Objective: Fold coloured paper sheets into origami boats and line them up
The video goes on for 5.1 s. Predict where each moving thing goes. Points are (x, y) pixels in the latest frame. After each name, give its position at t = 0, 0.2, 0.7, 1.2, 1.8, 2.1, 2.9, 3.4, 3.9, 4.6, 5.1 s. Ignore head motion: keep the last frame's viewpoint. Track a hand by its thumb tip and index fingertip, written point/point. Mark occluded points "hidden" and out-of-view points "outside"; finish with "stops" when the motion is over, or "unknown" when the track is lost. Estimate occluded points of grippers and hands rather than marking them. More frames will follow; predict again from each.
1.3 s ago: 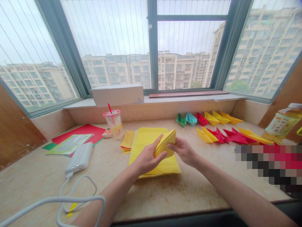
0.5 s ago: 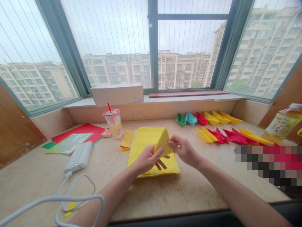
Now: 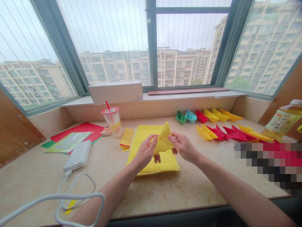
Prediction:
yellow origami boat: (163, 140) (166, 136) (166, 135) (162, 141) (165, 146) (167, 147) (163, 142) (162, 144) (162, 149) (160, 147) (166, 153)
left hand: (159, 138)/(162, 140) (164, 146)/(161, 131) (159, 146)/(161, 132) (161, 142)/(159, 140) (163, 146)/(159, 144) (165, 148)/(159, 144) (161, 143)/(156, 142) (159, 140)/(160, 136) (161, 142)/(161, 143) (158, 138)/(161, 140) (169, 151)/(166, 152)
right hand: (168, 137)/(168, 143) (171, 132)/(171, 140) (171, 134)/(171, 139) (167, 143)/(170, 148) (169, 142)/(162, 147) (169, 145)/(161, 145) (166, 145)/(169, 140) (163, 146)/(163, 138) (163, 144)/(164, 144) (162, 150)/(159, 146) (165, 141)/(168, 150)

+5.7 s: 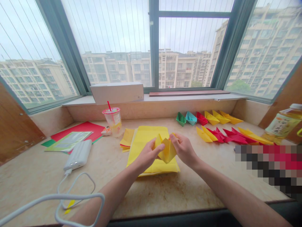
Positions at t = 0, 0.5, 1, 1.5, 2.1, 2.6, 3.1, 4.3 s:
yellow origami boat: (166, 149) (166, 141) (169, 142) (171, 141) (171, 149) (165, 146) (165, 154) (160, 145)
left hand: (167, 145)/(166, 144) (159, 142)/(159, 141) (160, 143)/(164, 139) (160, 147)/(168, 141) (172, 154)/(166, 147) (165, 144)/(163, 152) (167, 149)/(165, 161) (163, 140)/(165, 146)
right hand: (170, 136)/(172, 145) (186, 128)/(178, 132) (190, 126)/(183, 127) (178, 132)/(177, 128) (169, 139)/(175, 130) (166, 144)/(161, 146) (174, 138)/(168, 153) (172, 136)/(168, 126)

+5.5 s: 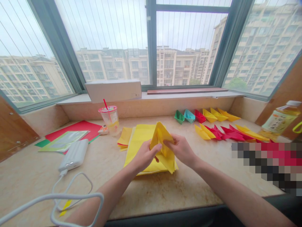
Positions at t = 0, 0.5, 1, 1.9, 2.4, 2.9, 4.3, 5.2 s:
yellow origami boat: (163, 147) (152, 135) (152, 135) (168, 122) (164, 118) (164, 116) (169, 118) (169, 118)
creased bright yellow paper sheet: (145, 137) (145, 137) (145, 137) (145, 137) (145, 137) (145, 137) (154, 153) (164, 149)
left hand: (163, 144)/(164, 148) (150, 132)/(154, 137) (153, 137)/(155, 138) (147, 139)/(152, 139) (147, 142)/(154, 141) (147, 141)/(154, 141) (139, 133)/(141, 134) (143, 132)/(142, 131)
right hand: (164, 141)/(162, 140) (159, 161)/(158, 151) (161, 152)/(158, 148) (173, 130)/(170, 129) (166, 126)/(167, 123) (168, 123)/(168, 119) (172, 138)/(172, 133) (178, 131)/(179, 125)

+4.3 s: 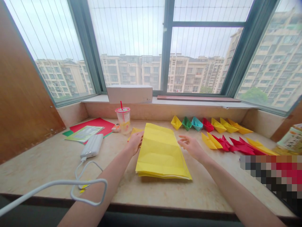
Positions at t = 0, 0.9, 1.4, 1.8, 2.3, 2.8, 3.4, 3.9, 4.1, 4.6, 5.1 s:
creased bright yellow paper sheet: (160, 151) (170, 149) (178, 141) (169, 145) (174, 149) (170, 143) (172, 138) (171, 142) (171, 143) (171, 146) (168, 150)
left hand: (148, 133)/(149, 134) (151, 133)/(151, 131) (154, 135)/(155, 135) (156, 136)/(158, 131) (154, 139)/(155, 137) (149, 130)/(151, 124) (157, 136)/(159, 130) (160, 143)/(164, 134) (158, 146)/(165, 138) (161, 147)/(166, 137) (163, 151)/(169, 143)
right hand: (178, 142)/(178, 137) (184, 135)/(186, 130) (194, 129)/(194, 129) (182, 140)/(178, 132) (186, 137)/(183, 135) (182, 137)/(181, 133) (184, 136)/(182, 130) (182, 138)/(178, 134) (181, 140)/(176, 135) (180, 146)/(175, 133) (175, 148)/(172, 135)

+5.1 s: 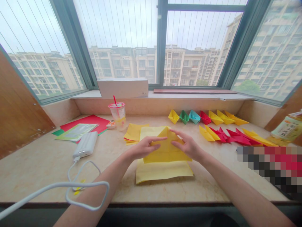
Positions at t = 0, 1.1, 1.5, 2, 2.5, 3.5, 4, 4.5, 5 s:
creased bright yellow paper sheet: (167, 147) (160, 146) (162, 147) (158, 143) (158, 147) (166, 135) (170, 132) (159, 134) (159, 135)
left hand: (161, 147)/(166, 138) (161, 145)/(164, 134) (163, 152)/(167, 135) (160, 144)/(162, 130) (162, 145)/(167, 135) (159, 137)/(159, 123) (162, 137)/(162, 125) unknown
right hand: (173, 142)/(170, 130) (174, 152)/(167, 145) (173, 145)/(171, 145) (170, 151)/(161, 148) (167, 151)/(163, 151) (175, 133)/(169, 131) (174, 137)/(168, 135) (168, 147)/(160, 142) (168, 151)/(163, 139)

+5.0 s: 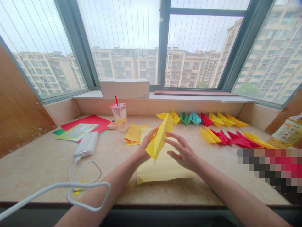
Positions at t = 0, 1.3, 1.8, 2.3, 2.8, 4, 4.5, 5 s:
creased bright yellow paper sheet: (160, 136) (168, 143) (165, 138) (167, 136) (162, 134) (160, 127) (173, 131) (166, 134)
right hand: (169, 152)/(165, 140) (175, 138)/(177, 127) (171, 140)/(173, 137) (176, 143)/(174, 129) (173, 145)/(164, 136) (173, 143)/(168, 132) (169, 141)/(171, 135) (172, 145)/(165, 135)

